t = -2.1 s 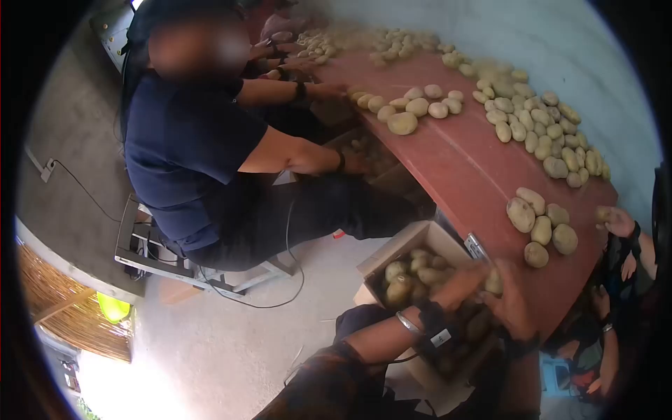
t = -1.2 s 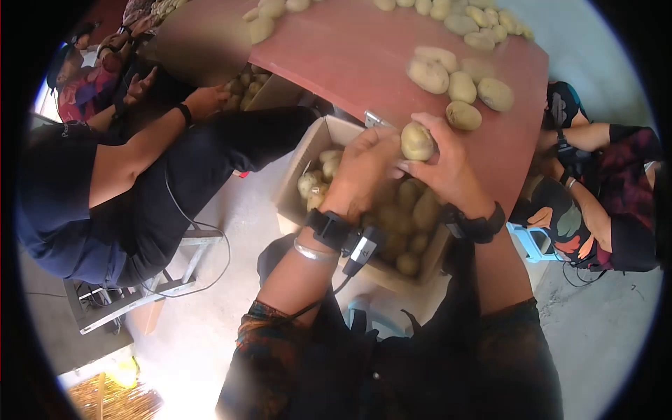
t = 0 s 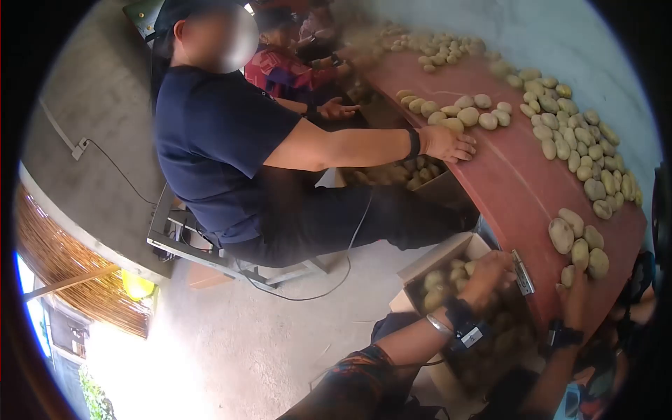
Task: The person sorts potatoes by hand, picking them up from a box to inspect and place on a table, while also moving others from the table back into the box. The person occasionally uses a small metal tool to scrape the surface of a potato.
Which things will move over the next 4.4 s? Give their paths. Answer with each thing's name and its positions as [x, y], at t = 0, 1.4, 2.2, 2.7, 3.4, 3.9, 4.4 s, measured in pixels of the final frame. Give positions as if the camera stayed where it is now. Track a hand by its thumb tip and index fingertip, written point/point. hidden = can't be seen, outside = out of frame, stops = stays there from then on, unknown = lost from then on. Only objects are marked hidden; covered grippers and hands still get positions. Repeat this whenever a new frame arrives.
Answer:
small round potato: [568, 276] [522, 289] [521, 293] [519, 299] hidden hidden hidden
left hand: [506, 255]/[511, 258] [518, 277]/[518, 271] [516, 279]/[519, 276] [516, 271]/[518, 270] [517, 268]/[517, 269] [517, 266]/[516, 268] [513, 250]/[512, 253]
right hand: [561, 288]/[576, 261] [513, 305]/[530, 268] [513, 306]/[528, 274] [511, 311]/[524, 281] [498, 322]/[500, 293] [524, 296]/[529, 282] [572, 254]/[583, 236]

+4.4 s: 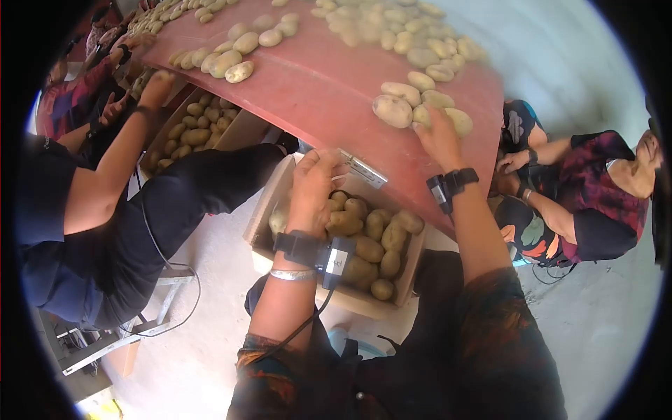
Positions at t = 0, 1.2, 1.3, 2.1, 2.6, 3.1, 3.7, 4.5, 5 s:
oval yellow potato: [423, 117] [379, 214] [371, 214] hidden hidden hidden hidden hidden hidden
large pale potato: [392, 110] [392, 110] [392, 110] [388, 106] [409, 141] [404, 160] [398, 150] [388, 146] [387, 179]
left hand: [334, 152]/[336, 155] [252, 141]/[262, 139] [259, 138]/[267, 137] [304, 134]/[311, 136] [328, 139]/[335, 140] [366, 145]/[367, 149] [383, 155]/[375, 136] [373, 134]/[378, 134] [307, 123]/[314, 127]
right hand: [418, 126]/[425, 103] [382, 223]/[369, 199] [375, 226]/[362, 202] [389, 113]/[387, 93] [414, 152]/[412, 124] [408, 180]/[405, 141] [410, 149]/[414, 130] [410, 146]/[402, 130] [393, 182]/[388, 163]

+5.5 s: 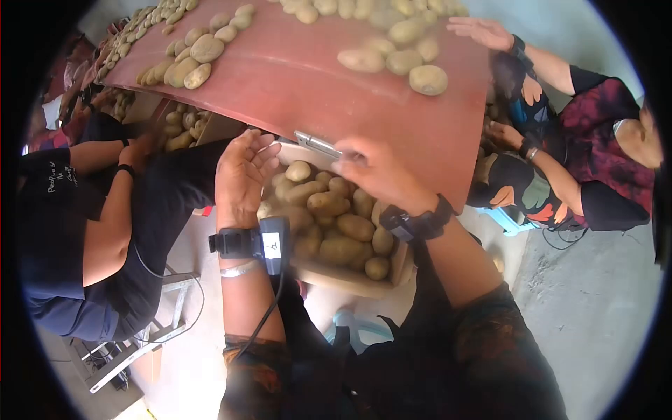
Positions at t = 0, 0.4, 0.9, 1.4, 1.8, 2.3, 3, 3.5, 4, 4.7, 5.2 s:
plump yellowish potato: [427, 80] [427, 80] [416, 76] [390, 133] [327, 132] [326, 140] [326, 204] hidden hidden hidden hidden
long pale potato: [361, 60] [361, 60] [361, 60] [361, 60] [361, 60] [361, 60] [361, 60] [361, 60] [361, 60] [346, 79] [373, 119]
left hand: [245, 133]/[257, 132] [256, 134]/[270, 134] [265, 126]/[275, 125] [284, 128]/[294, 129] [311, 141]/[313, 131] [315, 151]/[318, 135] [208, 135]/[222, 129] [226, 133]/[236, 128] [239, 128]/[251, 125] [249, 124]/[261, 125] [285, 130]/[294, 131]
right hand: [336, 166]/[337, 152] [424, 95]/[431, 71] [421, 96]/[418, 61] [387, 154]/[394, 116] [324, 161]/[329, 106] [318, 166]/[327, 113] [341, 221]/[329, 189] [307, 175]/[306, 153] [343, 75]/[348, 52] [336, 96]/[350, 75] [363, 140]/[372, 99]

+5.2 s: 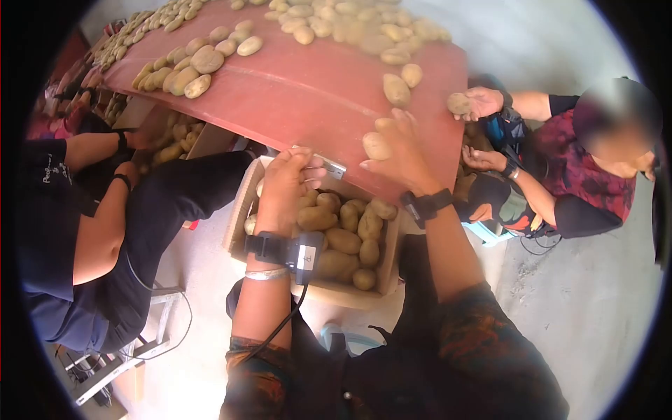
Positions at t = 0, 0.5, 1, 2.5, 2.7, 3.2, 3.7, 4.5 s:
long pale potato: [377, 146] [345, 152] [341, 157] [344, 212] [353, 221] [353, 221] hidden hidden
oval tan potato: [395, 92] [395, 92] [395, 92] [395, 92] [382, 137] [380, 137] [341, 194] hidden
left hand: [305, 150]/[310, 152] [326, 142]/[334, 146] [323, 154]/[328, 149] [242, 151]/[257, 152] [249, 150]/[265, 153] [259, 150]/[273, 151] [222, 151]/[237, 148] [248, 152]/[263, 152]
right hand: [368, 165]/[379, 129] [353, 162]/[349, 134] [361, 174]/[351, 137] [358, 207]/[346, 189] [380, 156]/[379, 136] [373, 153]/[377, 133] [338, 213]/[334, 192] [335, 181]/[334, 165]

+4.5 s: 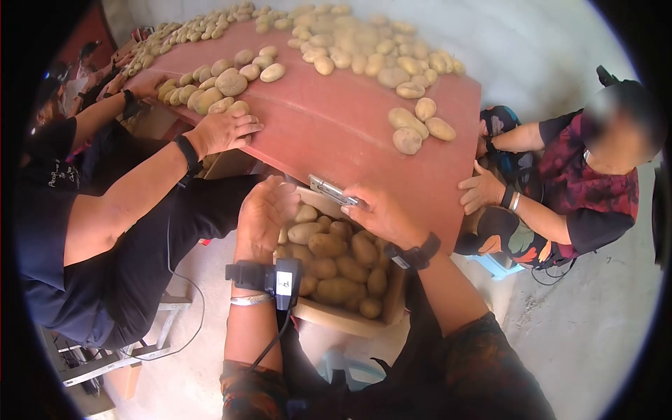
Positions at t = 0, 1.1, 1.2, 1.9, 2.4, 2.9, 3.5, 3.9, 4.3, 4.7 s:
round brownish potato: [407, 140] [407, 140] [407, 140] [407, 140] [407, 140] [393, 153] [329, 227] [305, 229] [297, 232] [297, 232]
left hand: [267, 178]/[281, 179] [295, 179]/[307, 181] [295, 178]/[308, 181] [298, 179]/[310, 182] [302, 180]/[313, 184] [273, 173]/[288, 175] [232, 175]/[246, 175] [241, 171]/[255, 172] [245, 170]/[260, 171] [253, 171]/[268, 172]
right hand: [346, 210]/[346, 196] [355, 202]/[354, 192] [355, 201]/[354, 192] [383, 170]/[386, 161] [410, 154]/[420, 133] [393, 161]/[397, 143] [327, 228]/[320, 216] [316, 235]/[303, 213] [337, 203]/[333, 190] [345, 208]/[345, 197]

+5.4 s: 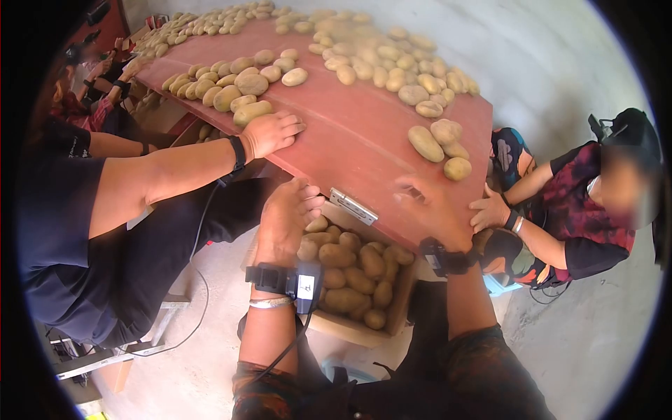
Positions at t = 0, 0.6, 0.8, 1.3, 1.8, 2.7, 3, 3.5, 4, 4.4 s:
long yellow potato: [425, 144] [425, 144] [425, 144] [425, 144] [425, 144] [400, 172] [402, 174] [415, 169] [370, 188] [374, 195]
large greyish potato: [413, 94] [413, 94] [413, 94] [413, 94] [399, 100] [374, 189] [378, 179] stops
left hand: [292, 179]/[306, 181] [296, 188]/[307, 190] [297, 192]/[309, 197] [292, 199]/[303, 203] [276, 207]/[287, 207] [331, 205]/[339, 208] [338, 195]/[346, 200] [356, 189]/[364, 192] [356, 200]/[357, 172] [369, 210]/[365, 184]
right hand: [399, 198]/[398, 184] [499, 16]/[489, 6] [405, 16]/[409, 15] [401, 85]/[414, 87] [398, 92]/[399, 88] [392, 203]/[375, 170] [402, 189]/[402, 164] [433, 180]/[434, 155] [389, 206]/[388, 174] [389, 210]/[390, 178]

